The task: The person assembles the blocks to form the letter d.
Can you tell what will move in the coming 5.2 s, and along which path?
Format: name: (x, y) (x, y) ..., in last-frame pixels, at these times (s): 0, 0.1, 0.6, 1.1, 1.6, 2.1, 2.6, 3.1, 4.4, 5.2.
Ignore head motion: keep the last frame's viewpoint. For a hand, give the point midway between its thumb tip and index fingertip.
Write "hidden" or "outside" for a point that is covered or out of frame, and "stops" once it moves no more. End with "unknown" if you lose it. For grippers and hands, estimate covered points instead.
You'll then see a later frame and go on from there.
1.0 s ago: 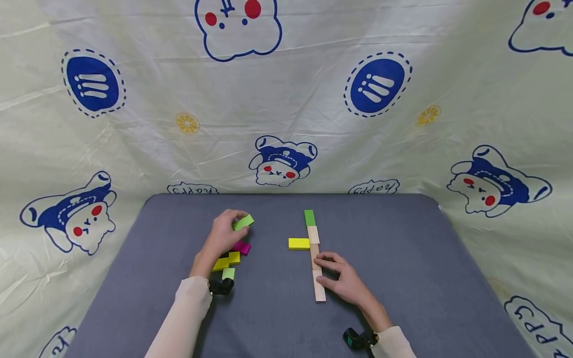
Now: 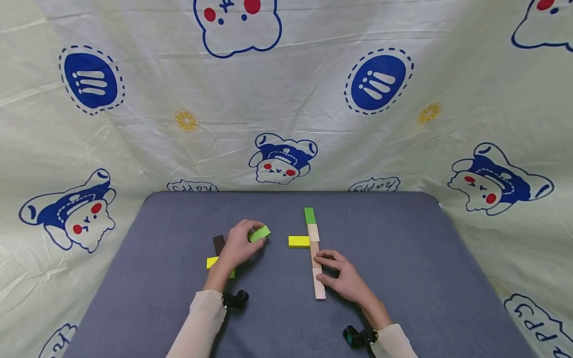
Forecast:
light green rectangular block: (260, 235) (262, 235) (266, 237) (270, 240) (275, 244) stops
left hand: (275, 232) (277, 233) (282, 235) (286, 238) (290, 241) (289, 242) (291, 242) (292, 242) (282, 244) (260, 237)

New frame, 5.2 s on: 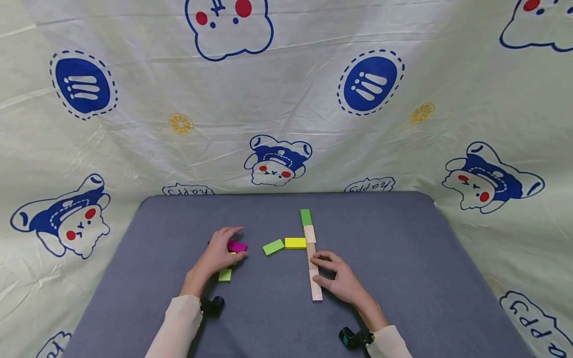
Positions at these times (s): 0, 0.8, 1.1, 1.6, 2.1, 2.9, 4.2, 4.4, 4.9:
magenta rectangular block: (236, 247) (237, 247) (238, 247) (240, 244) (241, 242) (248, 242) (251, 256) (254, 257) (256, 259)
left hand: (256, 240) (253, 244) (254, 243) (254, 243) (255, 241) (261, 240) (265, 253) (267, 255) (269, 257)

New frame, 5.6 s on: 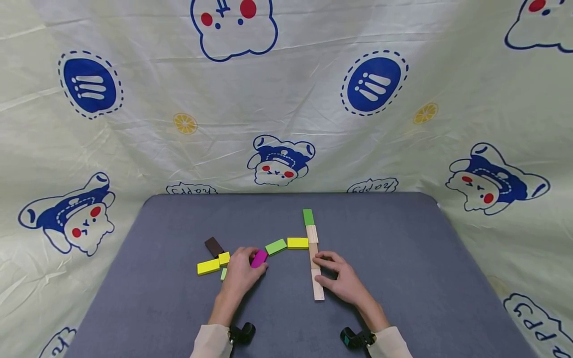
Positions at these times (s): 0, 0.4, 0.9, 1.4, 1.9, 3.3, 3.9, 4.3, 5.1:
yellow rectangular block: (209, 266) (209, 266) (209, 266) (209, 266) (209, 266) (208, 266) (209, 267) (219, 268) (254, 285)
left hand: (273, 256) (274, 256) (275, 255) (274, 260) (259, 265) (224, 264) (225, 265) (236, 268) (270, 284)

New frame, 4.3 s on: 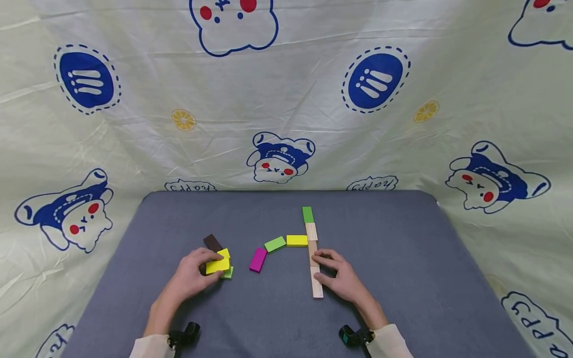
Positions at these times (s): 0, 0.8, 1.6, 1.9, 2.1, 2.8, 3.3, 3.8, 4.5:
yellow rectangular block: (218, 266) (254, 283) (256, 286) stops
left hand: (235, 265) (269, 282) (264, 284) (265, 282) (265, 281) (269, 278) (268, 278) (268, 278) (247, 257)

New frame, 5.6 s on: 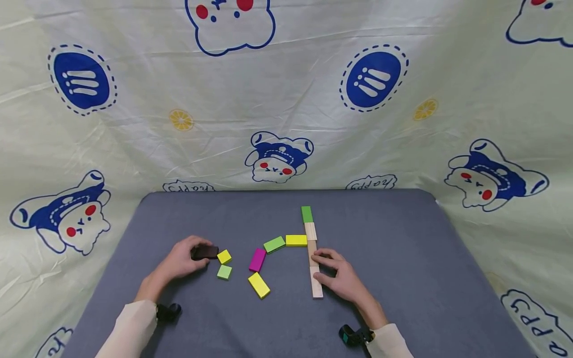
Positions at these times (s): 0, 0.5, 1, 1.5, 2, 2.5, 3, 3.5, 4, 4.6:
dark brown rectangular block: (205, 253) (201, 259) (211, 265) (232, 274) (244, 279) (256, 284) (266, 290) (280, 299) stops
left hand: (222, 250) (218, 256) (228, 263) (249, 274) (261, 278) (271, 283) (280, 289) (295, 298) stops

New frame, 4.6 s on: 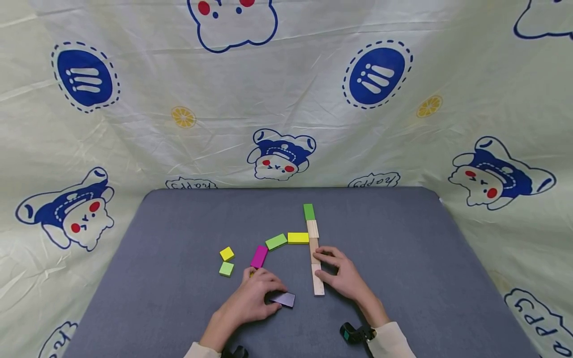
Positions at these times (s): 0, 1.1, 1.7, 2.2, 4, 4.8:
small yellow cube: (227, 254) (227, 254) (227, 254) (230, 255) (251, 257) (277, 276)
left hand: (294, 296) (264, 263) (243, 247) (247, 251) (265, 257) (291, 276)

